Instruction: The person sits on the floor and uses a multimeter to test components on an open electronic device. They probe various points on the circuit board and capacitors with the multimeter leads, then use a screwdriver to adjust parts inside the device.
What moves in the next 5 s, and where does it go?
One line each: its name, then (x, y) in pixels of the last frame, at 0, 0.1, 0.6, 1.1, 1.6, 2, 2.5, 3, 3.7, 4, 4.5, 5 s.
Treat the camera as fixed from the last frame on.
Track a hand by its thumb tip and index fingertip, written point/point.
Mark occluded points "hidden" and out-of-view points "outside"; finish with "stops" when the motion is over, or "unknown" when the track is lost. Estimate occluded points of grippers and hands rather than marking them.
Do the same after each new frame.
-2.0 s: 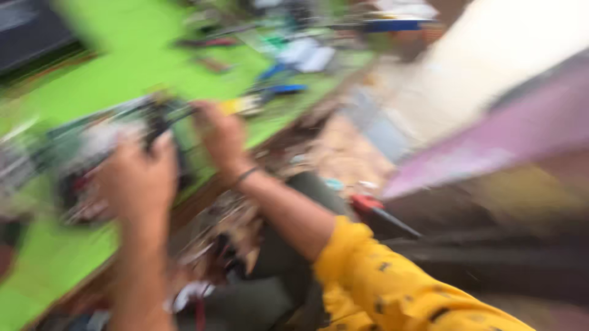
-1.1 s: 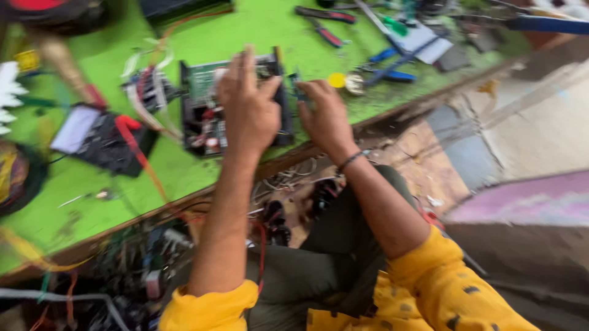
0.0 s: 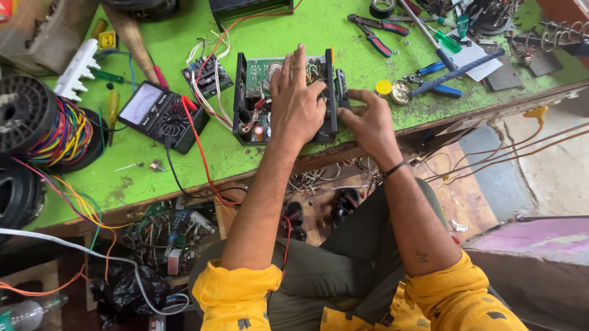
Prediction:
open black amplifier chassis with circuit boards: (285, 98) (283, 98) (278, 101) (281, 100) (291, 96) (301, 84) (287, 94) (269, 103) (262, 109) (259, 110) (260, 106) (268, 104)
small narrow circuit board module with black faceplate: (341, 89) (346, 84) (328, 94) (331, 93) (342, 84) (334, 91) (324, 100) (315, 108) (304, 124) (301, 128) (304, 124) (305, 123)
left hand: (323, 100)/(322, 89) (321, 100)/(318, 93) (306, 102)/(305, 97) (314, 102)/(313, 85) (315, 90)/(314, 78) (322, 81)/(335, 70) (327, 92)/(326, 99) (316, 126)/(307, 93) (278, 118)/(286, 102) (280, 118)/(290, 99) (281, 110)/(288, 102) (297, 113)/(297, 102)
right hand: (342, 109)/(352, 91) (344, 107)/(353, 93) (332, 114)/(336, 99) (335, 117)/(339, 99) (347, 110)/(346, 89) (356, 102)/(357, 75) (344, 116)/(343, 104) (324, 113)/(326, 94) (319, 119)/(315, 104) (320, 122)/(306, 109) (322, 122)/(314, 110) (321, 123)/(317, 112)

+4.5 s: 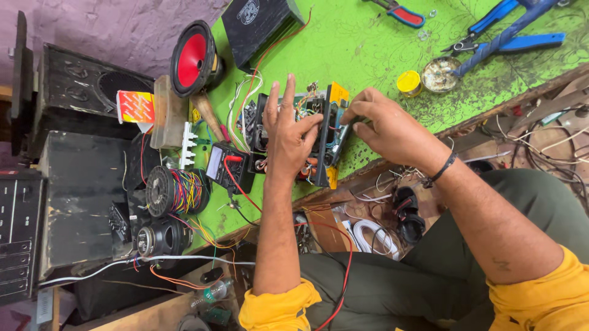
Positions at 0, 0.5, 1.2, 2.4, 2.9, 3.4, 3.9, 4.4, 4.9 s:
small narrow circuit board module with black faceplate: (341, 138) (343, 136) (347, 128) (343, 109) (346, 113) (357, 114) (352, 113) (345, 114) (345, 121)
left hand: (319, 128)/(321, 118) (330, 129)/(327, 118) (340, 127)/(339, 119) (341, 128)/(337, 113) (343, 138)/(340, 113) (357, 131)/(345, 123) (358, 130)/(343, 134) (352, 139)/(332, 120) (345, 149)/(328, 127)
right hand: (358, 131)/(346, 122) (358, 132)/(349, 122) (353, 123)/(354, 108) (346, 112)/(346, 83) (357, 131)/(355, 84) unknown

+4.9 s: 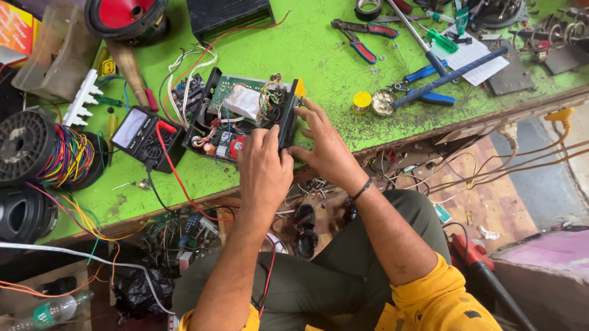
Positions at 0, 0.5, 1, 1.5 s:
left hand: (286, 151)/(276, 126) (284, 152)/(272, 127) (292, 124)/(278, 105) (279, 128)/(271, 110)
right hand: (291, 151)/(296, 105) (289, 156)/(297, 108) (298, 158)/(304, 101) (282, 158)/(289, 117)

